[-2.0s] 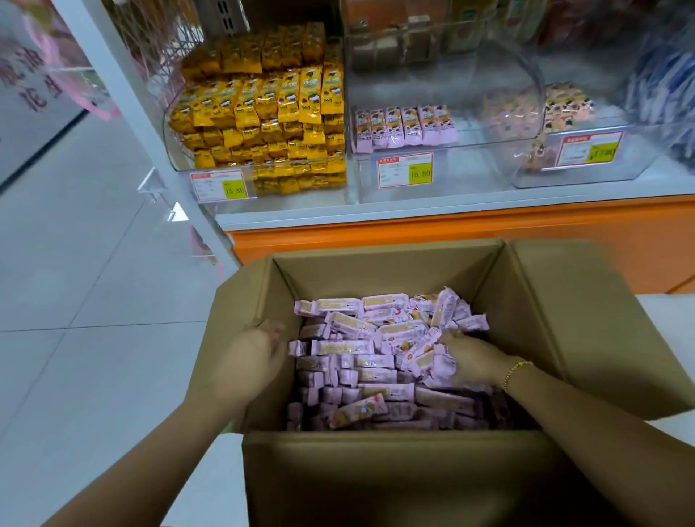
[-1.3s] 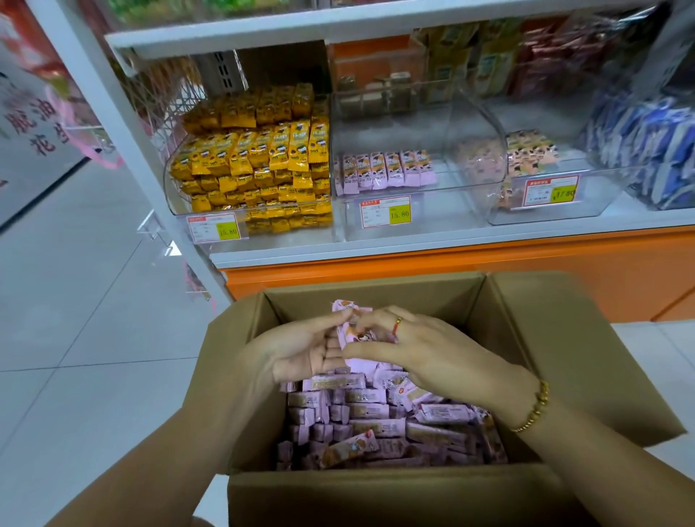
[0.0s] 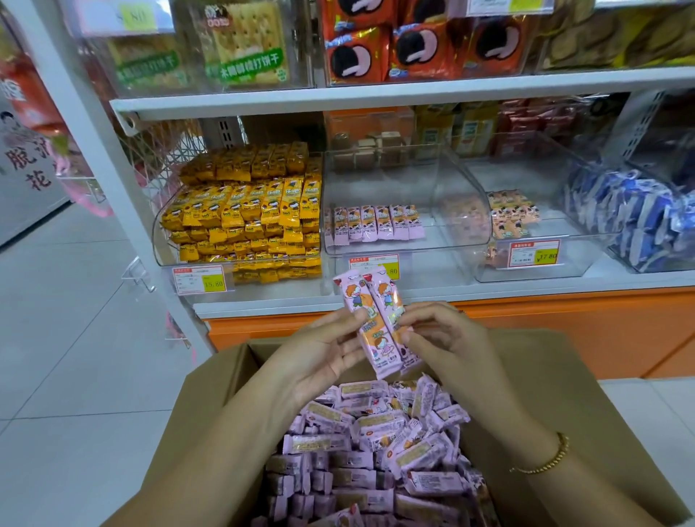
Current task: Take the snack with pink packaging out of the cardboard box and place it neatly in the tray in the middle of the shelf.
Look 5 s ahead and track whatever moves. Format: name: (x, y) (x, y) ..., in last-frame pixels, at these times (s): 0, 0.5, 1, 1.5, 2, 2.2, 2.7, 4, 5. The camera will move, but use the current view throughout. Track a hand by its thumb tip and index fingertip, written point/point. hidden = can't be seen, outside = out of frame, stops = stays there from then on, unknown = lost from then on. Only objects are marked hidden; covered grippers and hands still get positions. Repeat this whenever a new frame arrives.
pink snack packet: (367, 324) (370, 198) (348, 251) (343, 264) stops
pink snack packet: (393, 315) (390, 195) (367, 249) (359, 257) stops
pink snack packet: hidden hidden hidden hidden hidden hidden hidden (370, 333) (369, 278)
pink snack packet: hidden hidden hidden hidden hidden hidden hidden (418, 315) (438, 257)
left hand: (368, 319)/(378, 309) (341, 244)/(330, 239) (290, 261)/(291, 242) (293, 284)/(293, 294) (215, 418)/(221, 397) (228, 432)/(224, 412) (229, 414)/(224, 397) (374, 341)/(397, 347) (375, 286)/(394, 284)
right hand: (401, 335)/(397, 329) (376, 207)/(396, 206) (338, 251)/(357, 248) (346, 233)/(365, 241) (375, 421)/(368, 386) (381, 440)/(363, 386) (367, 433)/(364, 395) (423, 332)/(407, 306) (462, 267)/(447, 242)

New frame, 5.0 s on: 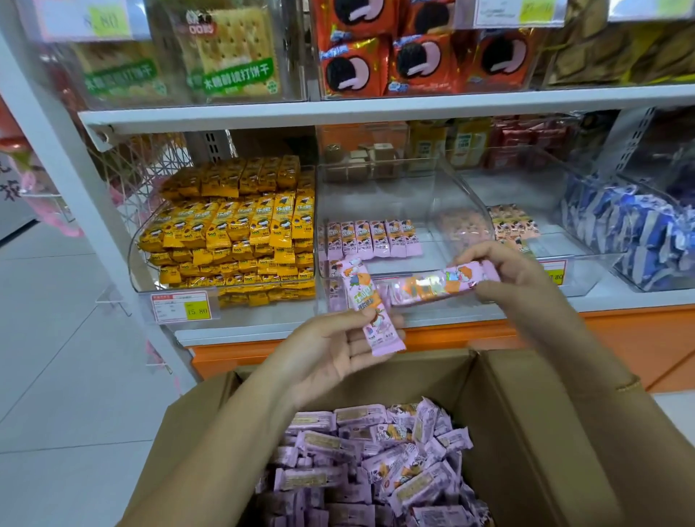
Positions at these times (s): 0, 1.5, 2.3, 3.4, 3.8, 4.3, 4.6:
pink snack packet: (369, 306) (364, 222) (369, 270) stops
pink snack packet: (443, 283) (383, 218) (385, 268) stops
pair of pink snack packets: hidden hidden hidden hidden (316, 462) (336, 467) (360, 383)
left hand: (377, 318)/(395, 312) (352, 277)/(352, 257) (319, 319)/(326, 310) (211, 480)/(206, 432) (216, 476)/(209, 445) (230, 471)/(212, 476) (305, 442)/(308, 466)
right hand: (470, 295)/(453, 268) (377, 240)/(391, 219) (378, 250)/(388, 254) (312, 488)/(312, 426) (325, 496)/(332, 438) (340, 500)/(344, 458) (351, 410)/(347, 375)

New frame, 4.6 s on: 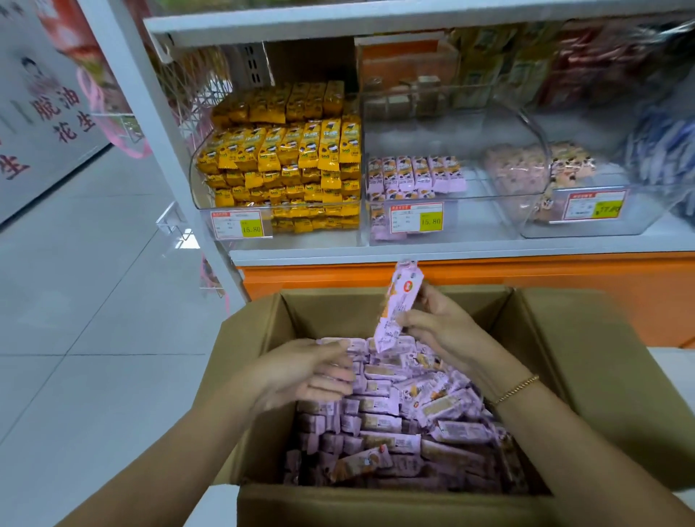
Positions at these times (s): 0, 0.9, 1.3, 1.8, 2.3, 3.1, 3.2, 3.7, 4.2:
pair of pink snack packets: (399, 304) (468, 242) (507, 126) (466, 201) (462, 217) stops
pink snack packet: hidden hidden hidden hidden hidden hidden hidden (425, 379) (417, 306)
pink snack packet: hidden hidden hidden hidden hidden hidden hidden (406, 373) (381, 281)
left hand: (351, 343)/(351, 366) (447, 238)/(442, 249) (410, 217)/(400, 175) (402, 253)/(403, 209) (402, 238)/(406, 216) (297, 371)/(294, 366) (275, 370)/(280, 367) (295, 357)/(300, 346) (403, 314)/(403, 299)
right hand: (392, 323)/(388, 293) (512, 239)/(493, 232) (512, 130)/(517, 115) (460, 188)/(469, 180) (443, 182)/(466, 175) (463, 391)/(425, 357) (462, 393)/(427, 366) (423, 398)/(417, 354) (411, 321)/(400, 297)

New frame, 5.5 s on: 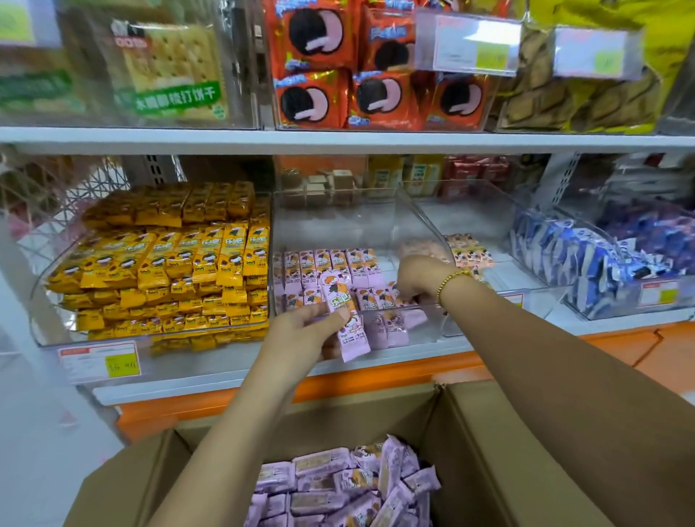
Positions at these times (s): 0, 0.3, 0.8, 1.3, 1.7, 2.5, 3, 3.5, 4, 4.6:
pink snack packet: (344, 315) (341, 310) (336, 265) (379, 257) (383, 263) (387, 267) (387, 267) (387, 267) (387, 267) hidden
pink snack packet: hidden hidden hidden hidden hidden hidden hidden outside (399, 430) (438, 225)
pink snack packet: hidden hidden hidden hidden hidden hidden hidden outside (373, 406) (361, 250)
left hand: (346, 312)/(340, 310) (339, 301)/(345, 308) (350, 279)/(339, 285) (346, 306)/(348, 304) (322, 337)/(340, 301) outside outside outside (379, 471)/(379, 434) (359, 253)/(351, 261)
right hand: (405, 288)/(408, 295) (404, 288)/(405, 294) (357, 304)/(349, 266) (387, 254)/(391, 259) (387, 265)/(384, 268) (343, 510)/(345, 482) outside outside/(344, 524) (402, 417)/(371, 380) (450, 232)/(444, 217)

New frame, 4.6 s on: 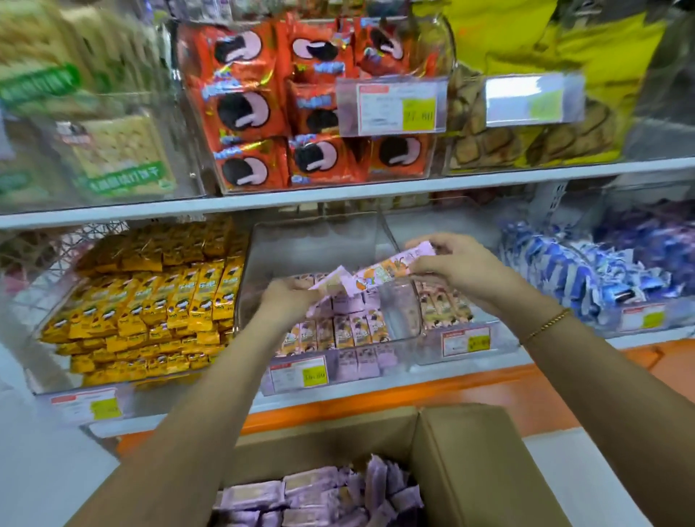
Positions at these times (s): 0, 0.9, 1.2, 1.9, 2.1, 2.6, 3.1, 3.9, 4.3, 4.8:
pink snack packet: (391, 267) (393, 274) (402, 266) (366, 290) (366, 295) (368, 326) stops
pink snack packet: (329, 286) (364, 288) (372, 295) (334, 298) (334, 299) (334, 297) (332, 296) (341, 276) (336, 267) (358, 272)
left hand: (327, 288)/(319, 296) (387, 273)/(388, 258) (395, 277)/(396, 275) (377, 357)/(366, 332) (377, 354)/(379, 316) (368, 354)/(366, 318) (361, 359)/(362, 311) (335, 294)/(331, 292) (333, 281)/(326, 274) (356, 247)/(347, 247)
right hand: (409, 270)/(402, 255) (389, 256)/(387, 221) (402, 256)/(405, 235) (374, 294)/(373, 279) (378, 301)/(374, 281) (385, 314)/(375, 295) (369, 293)/(371, 294) (356, 244)/(348, 239) (358, 274)/(347, 248) (348, 258)/(346, 233)

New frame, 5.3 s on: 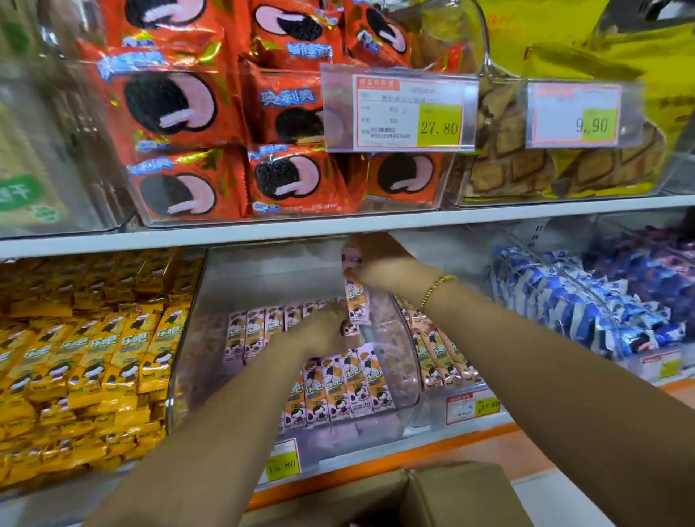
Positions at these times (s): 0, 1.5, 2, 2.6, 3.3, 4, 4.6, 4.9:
pink snack packet: hidden hidden hidden hidden outside outside outside (235, 477)
pink snack packet: hidden hidden hidden hidden outside outside outside (263, 503)
left hand: (368, 338)/(349, 316) (305, 321)/(296, 341) outside outside outside outside outside (234, 513)/(233, 472)
right hand: (343, 269)/(345, 266) (329, 323)/(351, 326) outside outside outside outside outside/(279, 461) (286, 495)/(254, 425)

